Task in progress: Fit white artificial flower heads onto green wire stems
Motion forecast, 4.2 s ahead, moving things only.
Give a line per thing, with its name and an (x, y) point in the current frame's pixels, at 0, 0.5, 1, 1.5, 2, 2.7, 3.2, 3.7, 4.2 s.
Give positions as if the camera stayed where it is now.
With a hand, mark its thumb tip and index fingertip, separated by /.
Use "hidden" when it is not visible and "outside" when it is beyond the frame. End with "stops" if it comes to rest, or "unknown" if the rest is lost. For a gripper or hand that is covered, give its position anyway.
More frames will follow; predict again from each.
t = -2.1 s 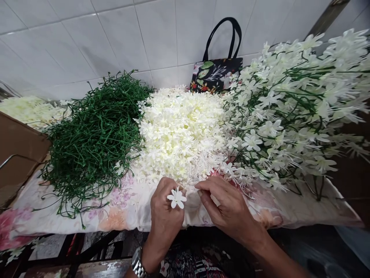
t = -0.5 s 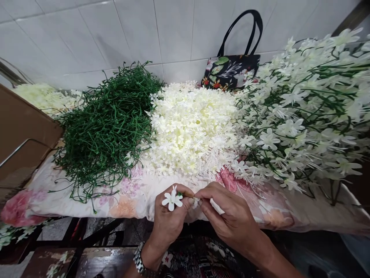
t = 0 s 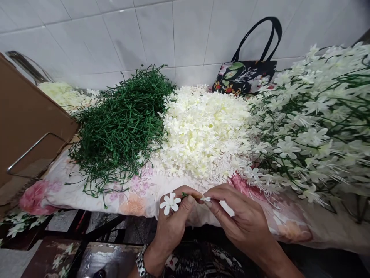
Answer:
green wire stem with white flower: (173, 202) (189, 219) (191, 219) (187, 208) (189, 207) (190, 211) (198, 214) (197, 212) (187, 210)
white flower head: (206, 199) (211, 204) (205, 206) (201, 201) (197, 200) (202, 204) (205, 202) (203, 201) (201, 202)
left hand: (195, 196)/(203, 199) (193, 210)/(207, 197) (191, 213)/(208, 208) (191, 205)/(198, 216) (191, 203)/(187, 217) (191, 209)/(191, 220) (194, 213)/(192, 220) (193, 212)/(191, 221) (191, 206)/(200, 211)
right hand: (211, 199)/(205, 199) (217, 203)/(212, 209) (212, 204)/(203, 208) (206, 200)/(202, 204) (202, 198)/(197, 204) (210, 203)/(204, 206) (212, 204)/(208, 212) (210, 204)/(206, 211) (207, 204)/(201, 207)

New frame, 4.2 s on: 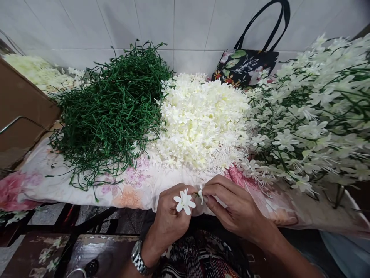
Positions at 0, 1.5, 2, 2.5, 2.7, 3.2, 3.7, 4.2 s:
green wire stem with white flower: (186, 202) (179, 195) (169, 189) (175, 189) (175, 188) (172, 202) (170, 196) (167, 190)
white flower head: (201, 193) (191, 187) (190, 193) (192, 192) (192, 192) (190, 192) (187, 186) (187, 190)
left hand: (190, 197)/(199, 202) (184, 191)/(194, 194) (188, 189)/(187, 200) (188, 187)/(188, 196) (188, 188)/(188, 197) (180, 192)/(189, 189) (180, 186)/(189, 187) (181, 186)/(185, 193)
right hand: (207, 195)/(201, 199) (198, 187)/(195, 195) (201, 193)/(193, 194) (198, 192)/(199, 204) (198, 190)/(194, 199) (199, 190)/(195, 196) (194, 184)/(191, 193) (203, 191)/(199, 190)

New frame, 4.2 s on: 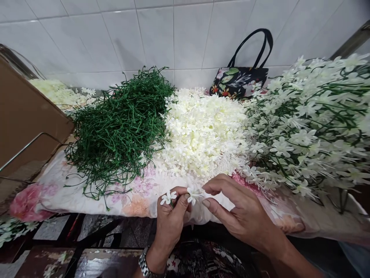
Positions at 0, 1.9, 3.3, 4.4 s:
left hand: (187, 193)/(191, 200) (173, 177)/(179, 175) (192, 177)/(198, 181) (201, 195)/(204, 196)

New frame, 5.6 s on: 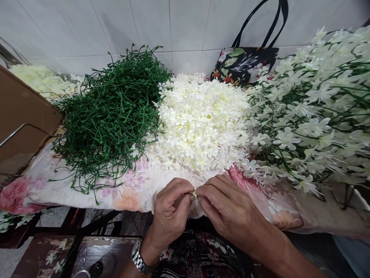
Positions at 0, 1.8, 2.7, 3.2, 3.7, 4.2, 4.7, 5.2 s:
branched green wire stem: hidden (136, 190) (161, 181) (159, 182) (157, 183) (181, 201) (184, 202) (183, 197)
white flower head: (194, 195) hidden (192, 194) (193, 192) (193, 193) (191, 200) (192, 202) (190, 196)
left hand: (190, 193)/(199, 195) (122, 197)/(137, 194) (150, 172)/(155, 176) (145, 170)/(152, 177) (147, 176)/(152, 174) (179, 197)/(180, 203) (179, 202)/(182, 209) (179, 197)/(182, 205)

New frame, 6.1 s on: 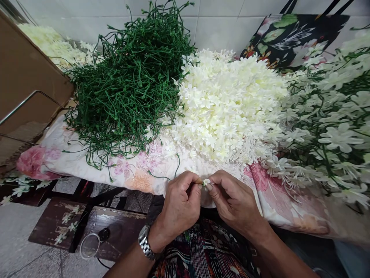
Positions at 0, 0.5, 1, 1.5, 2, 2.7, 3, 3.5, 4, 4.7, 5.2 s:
branched green wire stem: (199, 184) (197, 186) (201, 186) (199, 183) (198, 183) (189, 195) (191, 195) (189, 186) (165, 205) (194, 207) (168, 191)
white flower head: (207, 184) (206, 187) (207, 189) (204, 184) (204, 184) (197, 195) (197, 195) (194, 186) (169, 176) (173, 192) (150, 196)
left hand: (196, 185)/(201, 194) (199, 185)/(199, 191) (198, 185)/(200, 195) (195, 183)/(200, 191) (196, 184)/(198, 191) (185, 192)/(196, 193) (186, 193)/(198, 193) (187, 186)/(195, 191) (169, 178)/(170, 179) (192, 196)/(187, 190) (181, 191)/(178, 194)
right hand: (209, 184)/(208, 189) (212, 189)/(209, 183) (215, 188)/(208, 192) (211, 183)/(206, 187) (209, 185)/(205, 188) (204, 198)/(201, 195) (205, 192)/(201, 197) (201, 184)/(197, 190) (218, 181)/(211, 178) (214, 207)/(204, 212) (200, 174)/(194, 176)

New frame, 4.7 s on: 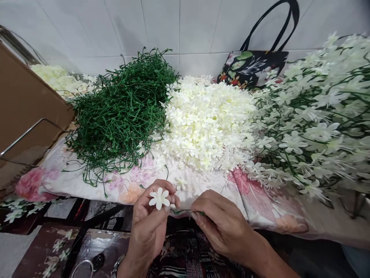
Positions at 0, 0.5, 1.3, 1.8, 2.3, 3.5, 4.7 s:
branched green wire stem: (178, 212) (158, 200) (167, 204) (162, 209) (153, 196) (178, 190) (183, 192)
white flower head: (159, 198) (141, 206) (155, 217) (150, 224) (142, 203) (166, 195) (169, 196)
white flower head: (181, 183) (180, 183) (183, 198) (180, 199) (170, 196) (191, 196) (197, 196)
left hand: (175, 201)/(171, 196) (168, 199)/(166, 202) (180, 199)/(182, 195) (172, 200)/(175, 202) (166, 192)/(165, 197) (194, 190)/(182, 194) (197, 191)/(192, 199)
right hand: (196, 211)/(189, 217) (187, 183)/(182, 186) (185, 194)/(182, 199) (187, 194)/(184, 202) (189, 187)/(184, 180) (233, 182)/(227, 188) (204, 194)/(203, 197)

